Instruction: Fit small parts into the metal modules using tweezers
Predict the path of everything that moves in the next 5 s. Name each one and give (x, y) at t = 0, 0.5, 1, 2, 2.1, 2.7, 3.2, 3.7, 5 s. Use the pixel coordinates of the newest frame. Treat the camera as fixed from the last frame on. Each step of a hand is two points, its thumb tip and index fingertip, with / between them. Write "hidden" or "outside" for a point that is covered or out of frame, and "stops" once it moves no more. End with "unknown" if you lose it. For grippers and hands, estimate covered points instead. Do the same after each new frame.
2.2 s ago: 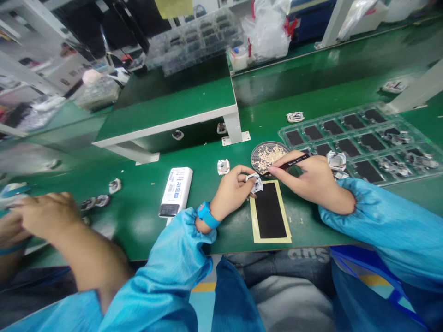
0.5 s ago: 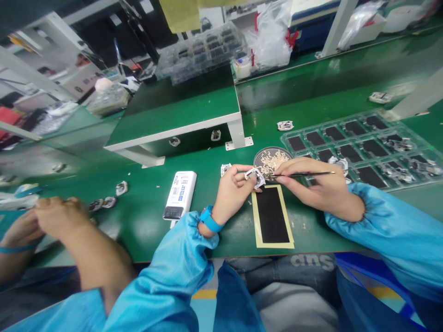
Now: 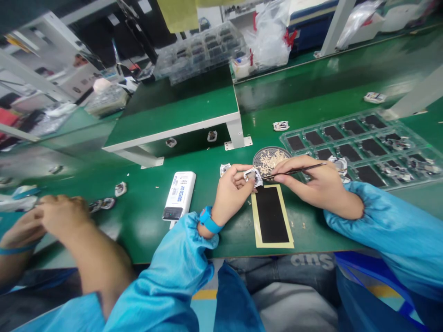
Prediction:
black tweezers: (296, 170) (298, 168) (294, 169) (407, 132) (404, 128) (283, 164) (278, 170) (281, 161) (278, 164)
silver metal module: (254, 177) (260, 183) (262, 187) (258, 189) (258, 189) (253, 180) (257, 176) stops
left hand: (259, 179)/(253, 170) (266, 186)/(262, 173) (268, 188)/(265, 175) (266, 182)/(260, 183) (265, 180)/(260, 183) (254, 171)/(255, 174) (253, 180)/(258, 166) (259, 183)/(257, 162) (266, 183)/(258, 166)
right hand: (277, 179)/(277, 173) (284, 179)/(285, 171) (278, 179)/(278, 174) (395, 146)/(399, 138) (397, 143)/(406, 136) (268, 174)/(263, 170) (267, 184)/(264, 183) (267, 168)/(266, 177) (264, 176)/(264, 166)

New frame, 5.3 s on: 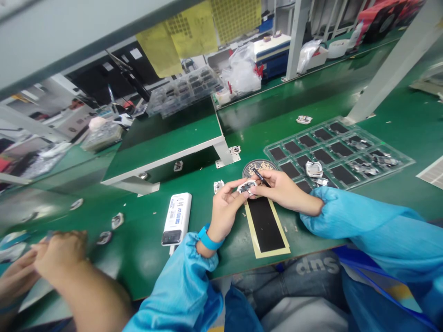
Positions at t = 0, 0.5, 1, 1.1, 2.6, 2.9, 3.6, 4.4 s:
black tweezers: (261, 177) (259, 178) (259, 177) (260, 177) (272, 165) (272, 169) (270, 170) hidden
silver metal module: (247, 187) (248, 189) (248, 188) (248, 188) (248, 195) (206, 181) (183, 168) (183, 168)
left hand: (248, 192)/(246, 180) (250, 191)/(250, 181) (249, 189)/(249, 182) (249, 189)/(249, 181) (249, 193)/(253, 187) (211, 174)/(209, 171) (182, 166)/(177, 163) (216, 156)/(207, 161)
right hand: (251, 191)/(249, 184) (251, 190)/(249, 189) (248, 188)/(254, 190) (249, 190)/(255, 188) (267, 168)/(264, 168) (265, 172)/(268, 172) (264, 175)/(267, 175) unknown

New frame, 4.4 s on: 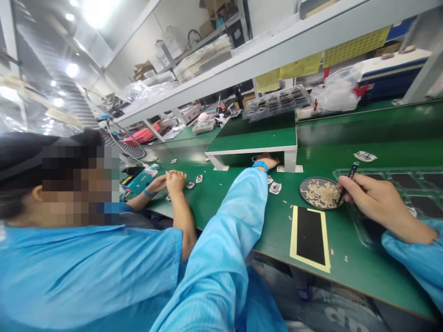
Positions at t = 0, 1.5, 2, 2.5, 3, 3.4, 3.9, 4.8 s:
black tweezers: hidden (332, 191) (332, 191) (359, 181) (342, 192) (341, 193) (340, 193) (341, 199)
silver metal module: hidden (299, 195) (299, 195) (305, 195) (306, 201) (306, 200) (306, 201) (305, 197)
left hand: (281, 159)/(271, 161) (299, 205)/(301, 194) (300, 205)/(301, 194) (314, 209)/(309, 194) (308, 203)/(311, 199) (308, 203)/(311, 199) (309, 204)/(311, 199) (306, 199)/(309, 195)

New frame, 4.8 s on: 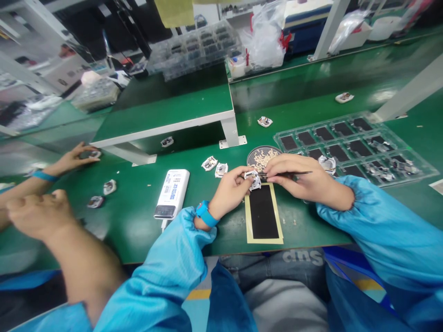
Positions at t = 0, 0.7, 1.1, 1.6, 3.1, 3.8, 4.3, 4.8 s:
black tweezers: (288, 173) (286, 165) (290, 163) (289, 167) (393, 156) (260, 154) (290, 147) (271, 161)
silver metal module: (253, 179) (250, 177) (252, 177) (257, 181) (250, 178) (245, 175) (252, 171) (251, 169)
left hand: (254, 179)/(256, 171) (252, 175)/(255, 169) (256, 177)/(255, 166) (262, 182)/(260, 170) (263, 178)/(252, 167) (257, 174)/(245, 167) (247, 166)/(250, 161) (248, 177)/(251, 157)
right hand: (272, 180)/(266, 179) (270, 176)/(268, 170) (274, 174)/(273, 173) (271, 177)/(268, 172) (379, 166)/(385, 165) (259, 163)/(260, 157) (271, 152)/(267, 157) (257, 170)/(256, 175)

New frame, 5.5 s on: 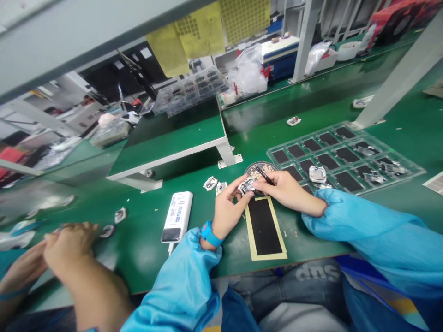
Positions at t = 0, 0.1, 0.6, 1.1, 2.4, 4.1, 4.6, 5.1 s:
black tweezers: (264, 175) (264, 175) (266, 174) (266, 175) (264, 179) (279, 158) (264, 177) (264, 179)
silver metal module: (246, 186) (246, 185) (247, 186) (247, 188) (247, 189) hidden (187, 166) (187, 166)
silver metal module: (243, 143) (243, 143) (243, 143) (243, 143) (243, 143) hidden (241, 193) (244, 196)
left hand: (252, 193)/(246, 175) (252, 193)/(246, 175) (253, 194)/(246, 176) (255, 195)/(249, 175) (251, 190)/(251, 183) (217, 162)/(209, 161) (249, 201)/(243, 187) (249, 203)/(246, 188)
right hand: (252, 184)/(257, 190) (252, 183)/(259, 191) (252, 184)/(263, 189) (253, 186)/(258, 182) (254, 187)/(258, 186) (268, 165)/(270, 173) (254, 191)/(258, 187) (253, 192)/(256, 187)

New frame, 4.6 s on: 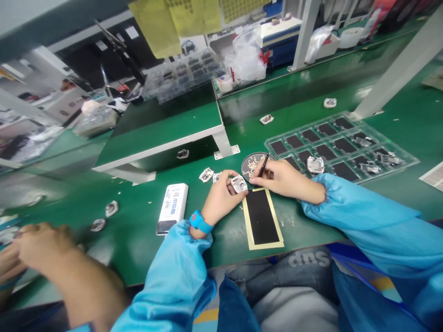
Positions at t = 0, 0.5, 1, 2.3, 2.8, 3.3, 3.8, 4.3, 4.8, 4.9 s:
black tweezers: (262, 168) (262, 169) (262, 169) (271, 166) (270, 167) (275, 174) (272, 168) (364, 92) (334, 167) (336, 168)
silver metal module: (239, 184) (241, 187) (242, 186) (246, 193) (247, 193) (244, 190) (242, 187) (244, 182) (249, 192) (250, 194)
left hand: (246, 193)/(240, 179) (246, 194)/(243, 180) (246, 194)/(243, 180) (252, 191)/(251, 187) (252, 191)/(251, 188) (251, 188)/(249, 185) (244, 182)/(247, 175) (240, 179)/(243, 172) (253, 189)/(246, 182) (254, 189)/(247, 184)
right hand: (251, 182)/(256, 178) (251, 183)/(254, 179) (251, 182)/(254, 179) (256, 179)/(258, 177) (256, 181)/(258, 179) (259, 187)/(255, 184) (257, 183)/(257, 179) (342, 100)/(328, 122) (325, 179)/(329, 177) (329, 180)/(335, 179)

